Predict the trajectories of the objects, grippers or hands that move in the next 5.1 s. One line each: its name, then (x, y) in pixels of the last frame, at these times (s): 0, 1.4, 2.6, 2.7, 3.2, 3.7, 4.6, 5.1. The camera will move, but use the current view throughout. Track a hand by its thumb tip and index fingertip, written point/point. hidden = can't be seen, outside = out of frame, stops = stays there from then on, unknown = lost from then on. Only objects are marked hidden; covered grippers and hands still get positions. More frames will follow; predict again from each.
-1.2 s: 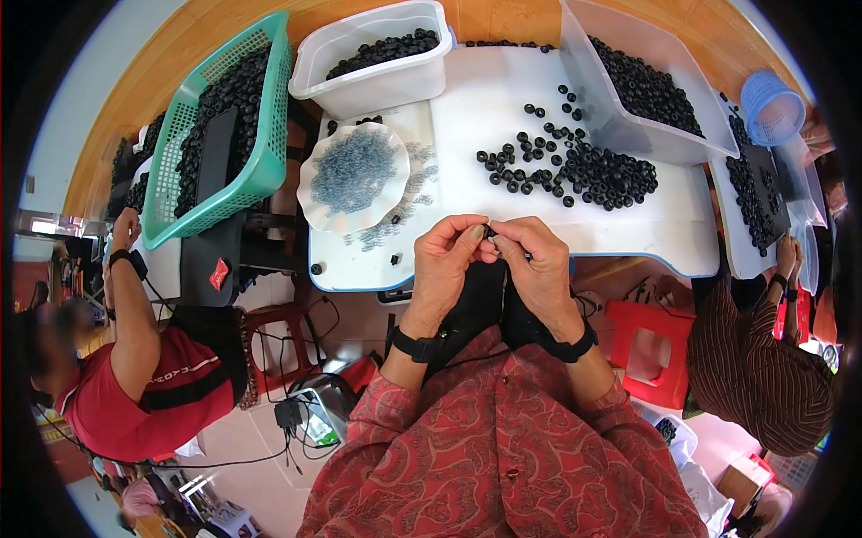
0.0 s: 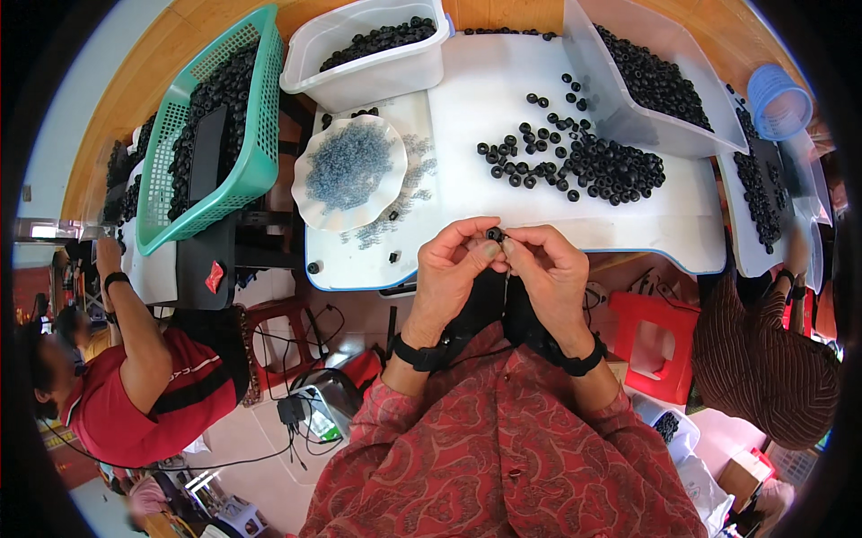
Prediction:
small black plastic wheel piece: (494, 234) (471, 258) (461, 260) (461, 260) (461, 259) (460, 258) (458, 264) (457, 270)
small black plastic wheel piece: (501, 239) (489, 256) (470, 260) (470, 261) (471, 263) (467, 264) (461, 266) (460, 271)
left hand: (487, 240)/(494, 222) (451, 254)/(470, 241) (447, 266)/(455, 244) (447, 266)/(456, 244) (447, 263)/(457, 242) (444, 263)/(456, 242) (447, 267)/(455, 249) (450, 272)/(456, 256)
right hand: (511, 244)/(508, 236) (497, 261)/(491, 246) (477, 267)/(474, 251) stops

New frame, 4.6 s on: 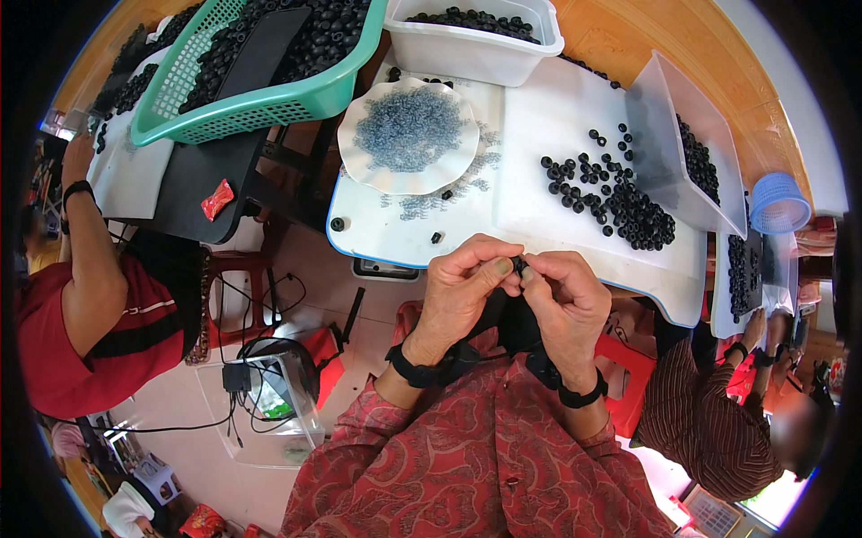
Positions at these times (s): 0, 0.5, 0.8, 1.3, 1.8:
left hand: (505, 263)/(518, 248) (507, 269)/(518, 255) (503, 263)/(512, 254) (510, 216)/(514, 215) (511, 207)/(513, 204)
right hand: (530, 272)/(531, 259) (525, 274)/(525, 265) (524, 271)/(524, 261) (523, 226)/(523, 219) (521, 218)/(524, 215)

